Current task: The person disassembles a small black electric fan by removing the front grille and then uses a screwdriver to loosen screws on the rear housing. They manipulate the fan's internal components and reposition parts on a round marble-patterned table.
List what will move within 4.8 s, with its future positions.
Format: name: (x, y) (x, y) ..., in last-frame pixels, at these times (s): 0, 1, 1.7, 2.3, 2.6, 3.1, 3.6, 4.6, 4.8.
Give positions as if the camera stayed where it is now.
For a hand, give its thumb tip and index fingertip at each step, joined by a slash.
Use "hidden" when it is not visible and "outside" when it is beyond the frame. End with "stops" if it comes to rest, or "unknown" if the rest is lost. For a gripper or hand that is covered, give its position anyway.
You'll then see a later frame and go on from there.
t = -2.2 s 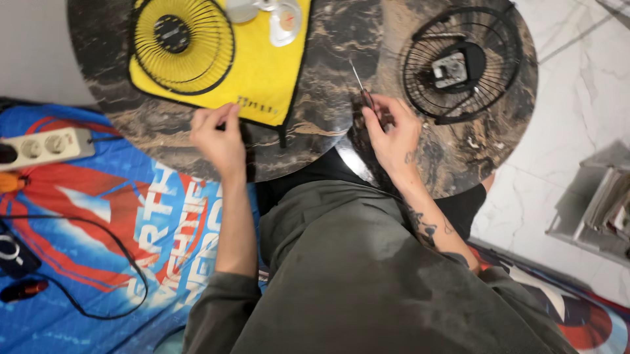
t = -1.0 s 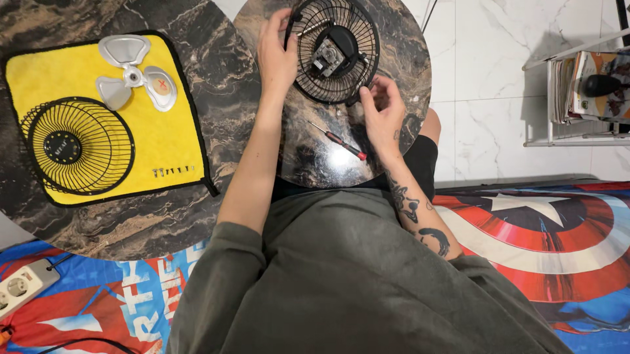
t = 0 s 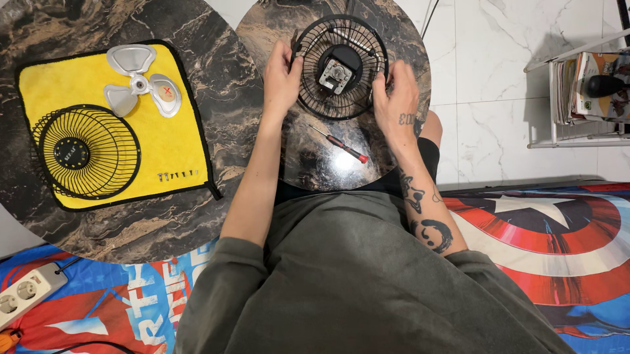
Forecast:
black rear fan grille with motor: (340, 67) (345, 69) (341, 81) (343, 56) (349, 48) (332, 52) (258, 35) (337, 86) (339, 90)
bent metal fan stand: (349, 35) (337, 42) (325, 48) (376, 79) (376, 79) (376, 79) (376, 79) (466, 33) (448, 17)
left hand: (300, 58)/(289, 59) (295, 47)/(303, 46) (293, 48)/(301, 44) (268, 50)/(281, 29) (291, 57)/(297, 25) (286, 42)/(286, 17) (225, 62)/(219, 42) (306, 97)/(293, 80) (310, 98)/(298, 78)
right hand: (382, 72)/(391, 78) (344, 26)/(347, 19) (343, 40)/(340, 34) (370, 6)/(362, 3) (397, 3)/(378, 7) (384, 7)/(368, 8) (396, 91)/(403, 73) (484, 96)/(480, 97) (469, 81)/(465, 82)

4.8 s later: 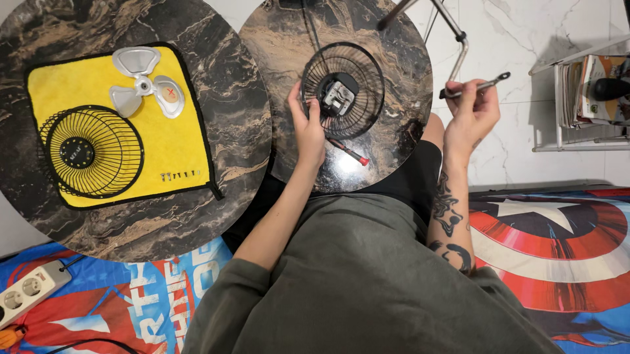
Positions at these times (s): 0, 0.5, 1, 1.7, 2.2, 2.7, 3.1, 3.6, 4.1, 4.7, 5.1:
black rear fan grille with motor: (342, 91) (332, 91) (332, 91) (332, 91) (332, 91) (332, 91) (332, 91) (342, 97) (334, 92) (355, 121) (345, 120)
bent metal fan stand: (449, 20) (330, 8) (155, 69) (172, 113) (182, 108) (205, 112) stops
red and black screwdriver: (342, 148) (342, 148) (342, 148) (342, 148) (342, 148) (342, 148) (342, 148) (344, 156) (433, 130) (420, 115) (397, 105)
left hand: (313, 99)/(301, 80) (285, 112)/(260, 88) (150, 134)/(144, 125) (237, 152)/(231, 147) (244, 146)/(240, 138) (262, 176)/(251, 184) (318, 121)/(295, 97) (311, 107)/(301, 79) (300, 94)/(298, 73) (347, 138)/(346, 111) (340, 166)/(328, 107)
right hand: (471, 83)/(466, 85) (379, 54)/(377, 58) (254, 70)/(253, 71) (212, 38)/(209, 39) (208, 39)/(202, 33) (327, 28)/(329, 6) (395, 113)/(402, 116) (356, 163)/(361, 157) (430, 148)/(426, 143) (406, 118)/(395, 116) (376, 118)/(382, 109)

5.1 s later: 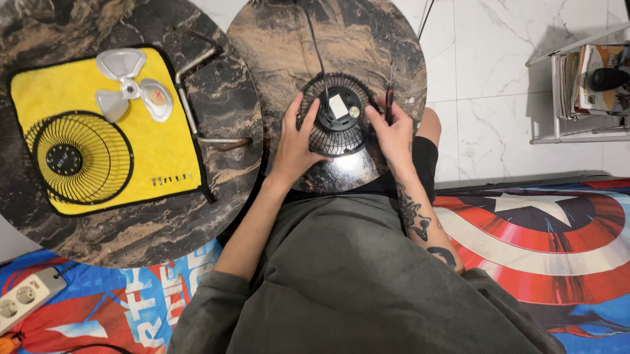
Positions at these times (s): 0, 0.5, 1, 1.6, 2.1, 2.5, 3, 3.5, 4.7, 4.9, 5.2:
red and black screwdriver: (390, 96) (393, 93) (380, 137) (404, 97) (397, 110) (399, 103) (395, 101) (384, 103) (364, 107) hidden hidden
left hand: (333, 161)/(317, 100) (326, 123)/(292, 93) (330, 133)/(307, 89) (350, 144)/(294, 104) (345, 150)/(310, 92) (344, 148)/(311, 91) stops
right hand: (368, 110)/(374, 101) (369, 108)/(380, 99) (362, 150)/(376, 152) (396, 115)/(408, 101) (391, 110)/(391, 101) (399, 102)/(397, 97) (386, 99)/(386, 94) (366, 107)/(375, 98) (372, 107)/(381, 105) (367, 108)/(385, 108) (374, 107)/(380, 101)

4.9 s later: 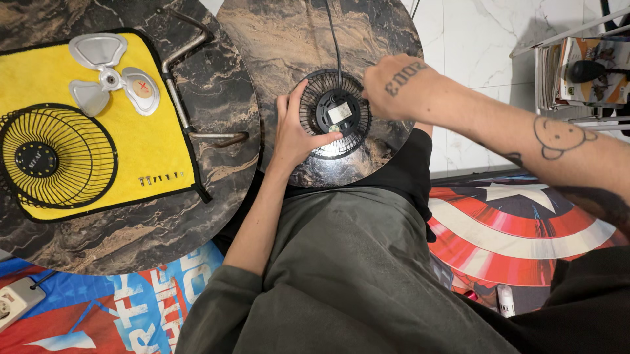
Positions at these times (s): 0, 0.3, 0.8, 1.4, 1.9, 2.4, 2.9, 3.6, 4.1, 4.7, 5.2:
right hand: (367, 98)/(385, 97) (374, 96)/(380, 89) (378, 96)/(383, 92) (377, 97)/(386, 93) (362, 92)/(366, 89) (366, 85)/(377, 87) (377, 90)/(390, 77) (372, 82)/(380, 101) (368, 91)/(390, 96) (377, 97)/(384, 96) (367, 98)/(376, 91)

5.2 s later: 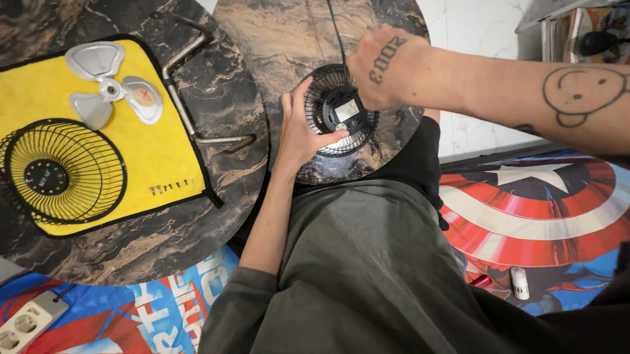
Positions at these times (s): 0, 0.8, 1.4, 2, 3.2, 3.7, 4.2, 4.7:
right hand: (374, 87)/(382, 79) (373, 87)/(378, 78) (363, 80)/(380, 70) (378, 76)/(381, 78) (381, 76)/(385, 76) (378, 74)/(389, 80) (377, 76)/(395, 78) (379, 75)/(396, 77)

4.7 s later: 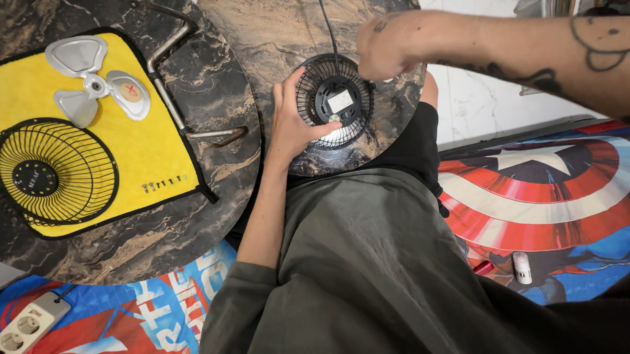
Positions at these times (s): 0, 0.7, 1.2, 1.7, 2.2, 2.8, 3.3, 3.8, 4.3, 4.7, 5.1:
right hand: (373, 63)/(391, 65) (375, 81)/(379, 70) (390, 77)/(394, 74) (383, 79)/(392, 71) (373, 78)/(391, 68) (374, 76)/(385, 68) (374, 76)/(386, 76) (375, 85)/(374, 65) (372, 78)/(382, 70) (361, 70)/(378, 62) (372, 73)/(375, 60)

